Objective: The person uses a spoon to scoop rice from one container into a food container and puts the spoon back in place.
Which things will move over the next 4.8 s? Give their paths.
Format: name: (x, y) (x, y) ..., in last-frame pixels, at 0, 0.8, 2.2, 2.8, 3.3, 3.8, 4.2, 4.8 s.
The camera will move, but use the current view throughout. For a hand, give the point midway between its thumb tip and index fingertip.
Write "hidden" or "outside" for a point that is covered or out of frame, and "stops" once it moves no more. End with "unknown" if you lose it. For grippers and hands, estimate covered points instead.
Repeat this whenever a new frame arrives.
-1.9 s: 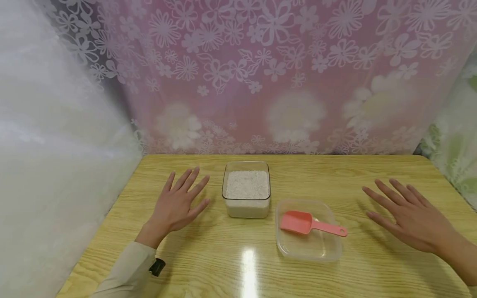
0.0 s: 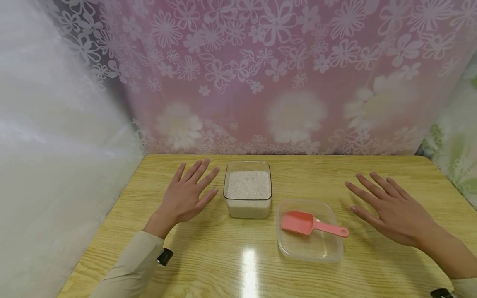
left hand: (223, 180) (227, 179) (235, 180) unknown

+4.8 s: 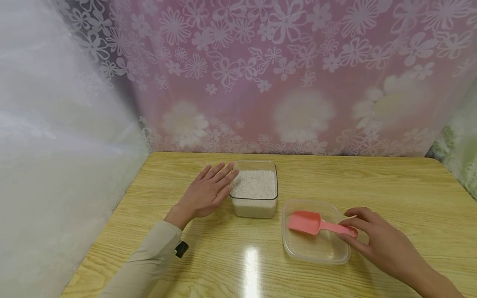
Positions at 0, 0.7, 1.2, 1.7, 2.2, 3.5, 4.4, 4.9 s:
pink plastic scoop: (315, 223) (317, 219) (320, 215) (322, 212) (326, 203) (311, 166) (283, 165) (273, 168)
right hand: (344, 234) (342, 217) (344, 207) (347, 200) (354, 190) (342, 154) (310, 149) (297, 152)

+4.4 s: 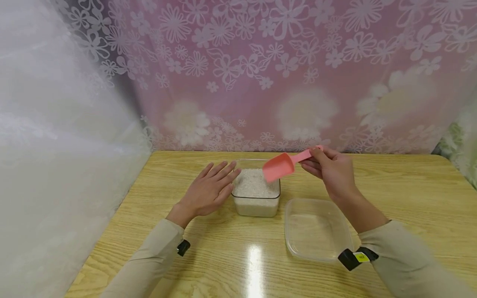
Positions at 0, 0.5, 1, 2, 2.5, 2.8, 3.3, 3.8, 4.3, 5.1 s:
pink plastic scoop: (285, 164) (276, 167) (270, 170) (267, 176) (266, 177) (266, 177) (267, 177) (271, 174) (282, 167) (313, 179)
right hand: (313, 147) (300, 150) (292, 152) (289, 161) (288, 162) (290, 162) (293, 163) (299, 161) (309, 156) (343, 169)

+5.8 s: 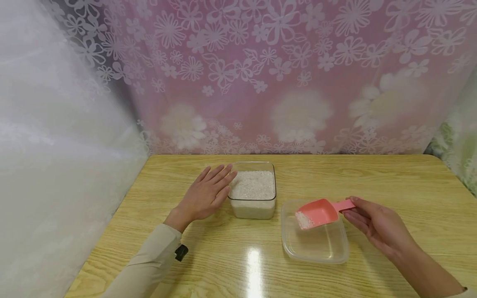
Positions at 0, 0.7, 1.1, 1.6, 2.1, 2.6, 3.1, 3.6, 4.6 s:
pink plastic scoop: (325, 211) (322, 225) (319, 228) (316, 232) (316, 234) (322, 230) (335, 205) (332, 175) (294, 159)
right hand: (355, 199) (352, 209) (347, 211) (341, 210) (340, 211) (346, 208) (368, 188) (367, 163) (323, 143)

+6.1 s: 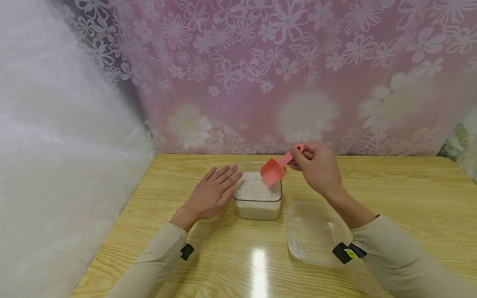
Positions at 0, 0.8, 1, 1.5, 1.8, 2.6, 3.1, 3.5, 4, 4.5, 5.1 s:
pink plastic scoop: (278, 169) (272, 176) (273, 177) (272, 178) (271, 178) (273, 179) (274, 176) (281, 173) (298, 175) (317, 186) (324, 207)
right hand: (294, 150) (290, 160) (291, 161) (293, 163) (293, 164) (298, 166) (301, 164) (309, 161) (326, 164) (348, 176) (355, 195)

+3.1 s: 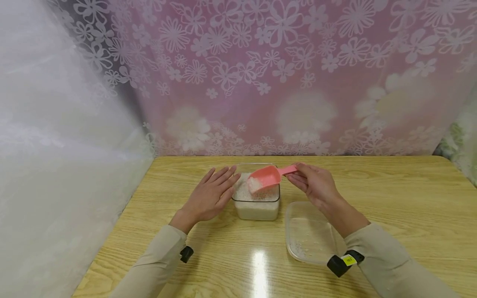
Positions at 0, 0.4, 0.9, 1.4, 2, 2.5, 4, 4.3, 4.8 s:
pink plastic scoop: (272, 176) (279, 173) (295, 175) (314, 186) (321, 207) (318, 216) (320, 219) (322, 220) (327, 211)
right hand: (298, 165) (306, 162) (323, 164) (344, 176) (351, 195) (347, 202) (343, 201) (345, 201) (355, 195)

